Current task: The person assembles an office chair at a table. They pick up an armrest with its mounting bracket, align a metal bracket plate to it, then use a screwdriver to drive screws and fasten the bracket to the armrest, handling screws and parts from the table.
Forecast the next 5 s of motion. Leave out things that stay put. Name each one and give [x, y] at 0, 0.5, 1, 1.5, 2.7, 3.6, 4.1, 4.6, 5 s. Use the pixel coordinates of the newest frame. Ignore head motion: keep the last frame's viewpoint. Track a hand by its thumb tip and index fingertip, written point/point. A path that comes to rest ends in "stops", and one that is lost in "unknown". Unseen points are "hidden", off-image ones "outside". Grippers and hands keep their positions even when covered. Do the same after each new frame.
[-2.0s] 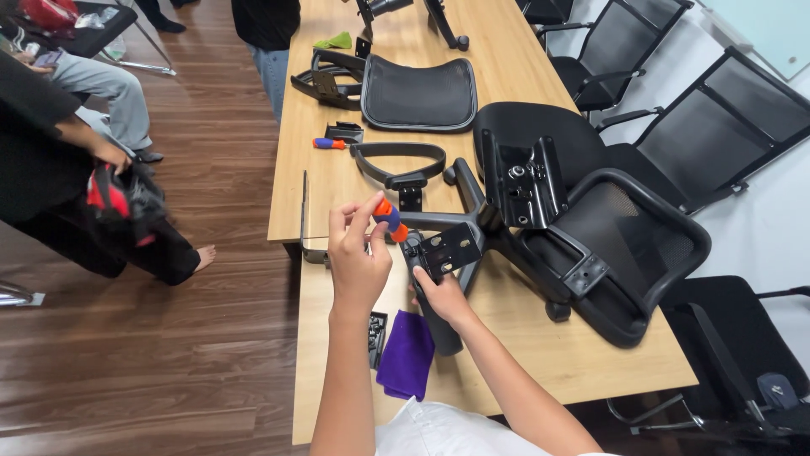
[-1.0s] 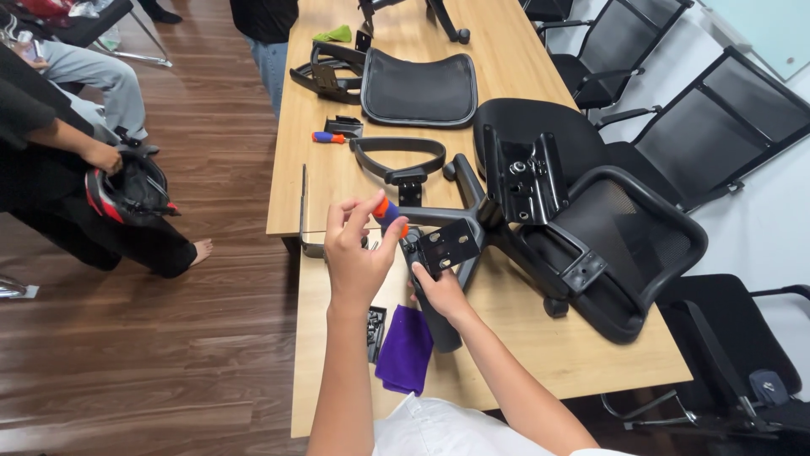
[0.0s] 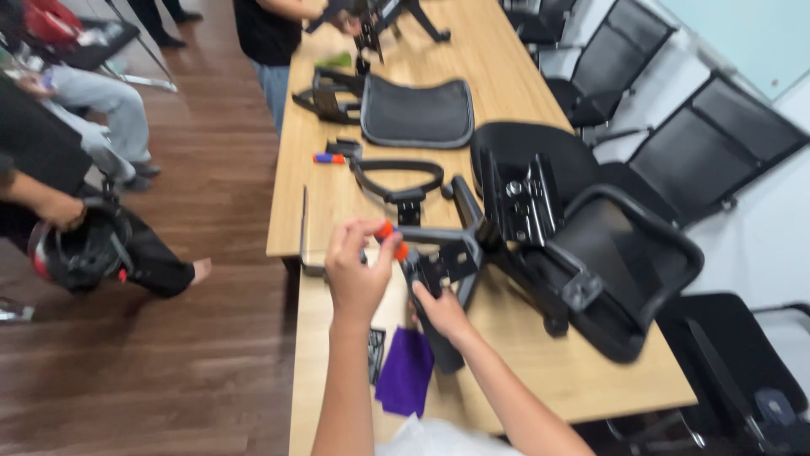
left hand: [396, 239]/[381, 226] [381, 244]/[383, 215] [406, 240]/[389, 218] [377, 248]/[395, 213] [392, 243]/[388, 219] [400, 244]/[385, 219] [406, 245]/[391, 222] [404, 246]/[391, 220] [385, 246]/[385, 219]

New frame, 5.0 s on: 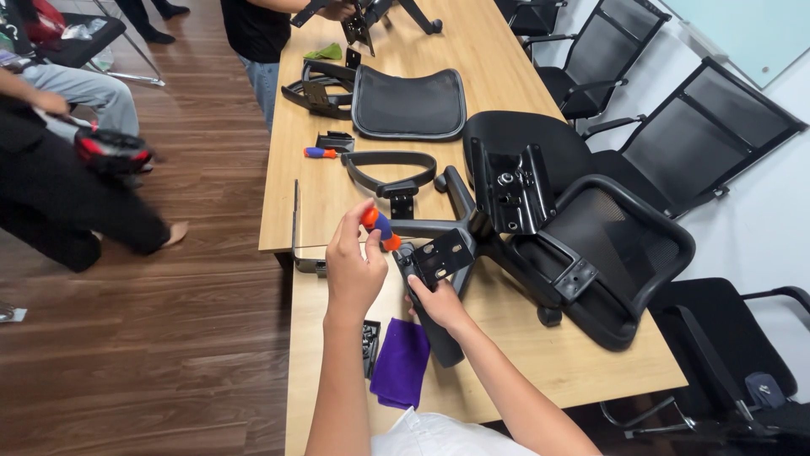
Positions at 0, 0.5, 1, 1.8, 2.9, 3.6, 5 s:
orange and blue screwdriver: [387, 237] [395, 239] [391, 236] [387, 235] [363, 243] [342, 302] [350, 295]
left hand: [374, 233]/[372, 205] [399, 230]/[384, 205] [395, 228]/[381, 202] [386, 224]/[369, 203] [354, 236]/[334, 213] [326, 303]/[312, 306] [339, 303]/[331, 300]

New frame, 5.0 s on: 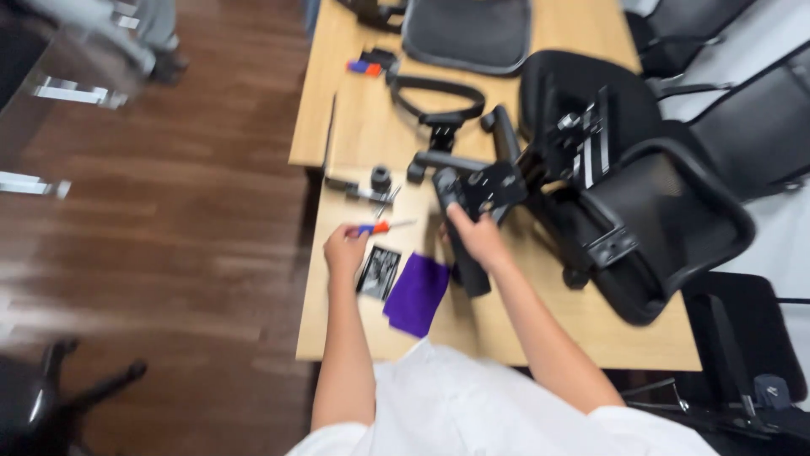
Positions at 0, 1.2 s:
left hand: [365, 233]/[357, 229] [385, 269]/[383, 257]

